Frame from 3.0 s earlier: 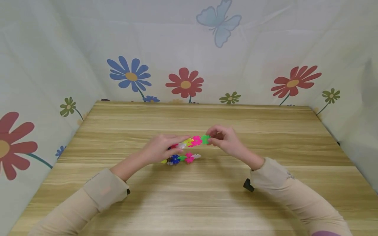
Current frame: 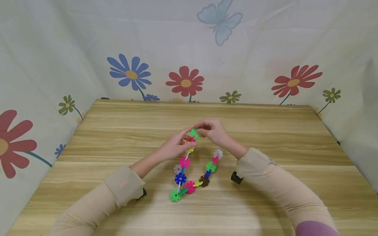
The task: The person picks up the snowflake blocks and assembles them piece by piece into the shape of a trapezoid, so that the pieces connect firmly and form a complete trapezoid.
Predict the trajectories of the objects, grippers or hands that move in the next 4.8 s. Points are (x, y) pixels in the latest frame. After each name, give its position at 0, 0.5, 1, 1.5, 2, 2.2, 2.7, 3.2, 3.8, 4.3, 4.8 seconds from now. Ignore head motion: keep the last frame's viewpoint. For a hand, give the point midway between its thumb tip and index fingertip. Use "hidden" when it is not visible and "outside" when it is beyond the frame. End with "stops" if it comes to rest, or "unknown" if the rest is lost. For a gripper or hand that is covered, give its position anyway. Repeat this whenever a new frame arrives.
multicolored snowflake block chain: (181, 178) (170, 176) (158, 168) (145, 162) (134, 159) (131, 160) (130, 162) (130, 164) (133, 170) (138, 172) (140, 172)
white snowflake block: (177, 169) (177, 169) (177, 169) (177, 169) (177, 169) (177, 169) (169, 158) (175, 159) (194, 155) (198, 152) (197, 153)
yellow snowflake block: (168, 143) (168, 143) (168, 143) (168, 143) (168, 143) (168, 143) (167, 143) (170, 146) (186, 148) (191, 147) (192, 147)
left hand: (191, 134) (182, 133) (166, 124) (151, 119) (138, 115) (136, 116) (132, 119) (131, 121) (141, 126) (149, 129) (154, 129)
right hand: (192, 129) (193, 130) (193, 136) (187, 148) (177, 157) (171, 158) (164, 154) (169, 154) (186, 153) (190, 153) (191, 153)

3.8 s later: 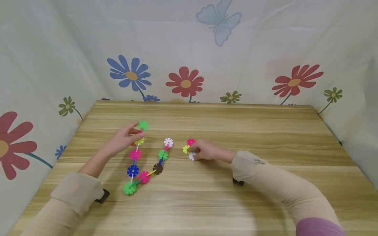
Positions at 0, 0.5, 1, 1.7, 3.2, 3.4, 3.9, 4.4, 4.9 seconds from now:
multicolored snowflake block chain: (133, 170) (138, 173) (140, 173) (147, 171) (167, 172) (172, 173) (183, 173) (188, 174) (190, 175)
white snowflake block: (193, 156) (197, 154) (197, 154) (205, 148) (194, 134) stops
left hand: (141, 127) (149, 129) (154, 130) (168, 132) (186, 130) (187, 130) stops
right hand: (186, 154) (190, 153) (191, 154) (200, 147) (191, 133) stops

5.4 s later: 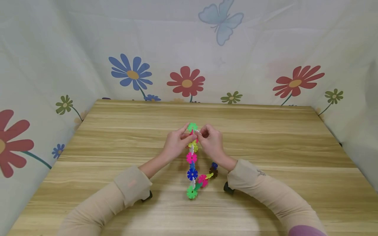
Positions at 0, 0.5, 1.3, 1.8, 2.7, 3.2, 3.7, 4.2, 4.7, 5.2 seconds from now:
multicolored snowflake block chain: (193, 174) (190, 173) (181, 175) (179, 173) (184, 173) (185, 174) stops

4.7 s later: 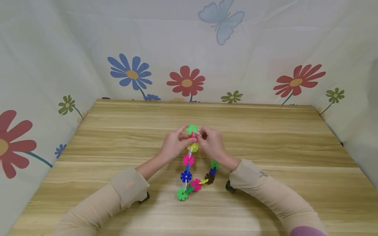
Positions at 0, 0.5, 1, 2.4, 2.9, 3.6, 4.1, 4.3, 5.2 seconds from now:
multicolored snowflake block chain: (186, 176) (187, 177) (186, 175) (192, 178) (190, 177) (195, 179) (207, 177) stops

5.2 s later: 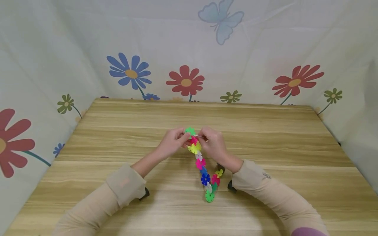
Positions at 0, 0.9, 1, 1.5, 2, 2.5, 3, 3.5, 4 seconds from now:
multicolored snowflake block chain: (206, 179) (206, 179) (206, 179) (206, 179) (206, 178) (208, 178) (209, 179) (203, 178) (181, 178)
white snowflake block: (198, 136) (202, 135) (202, 135) (199, 136) (196, 134) (197, 136) (197, 136) (192, 137) (177, 135)
left hand: (188, 136) (189, 136) (189, 136) (189, 136) (188, 135) (189, 136) (190, 134) (188, 134) (174, 133)

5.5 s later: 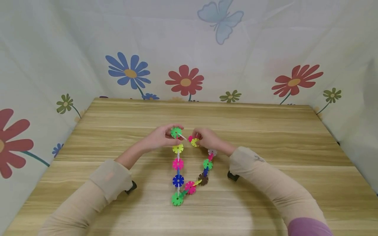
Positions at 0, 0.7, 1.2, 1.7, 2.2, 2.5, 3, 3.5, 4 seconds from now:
multicolored snowflake block chain: (178, 181) (184, 175) (191, 175) (191, 175) (198, 173) (199, 174) (200, 176) (198, 177) (202, 175)
right hand: (191, 140) (192, 133) (191, 133) (190, 133) (190, 134) (190, 134) stops

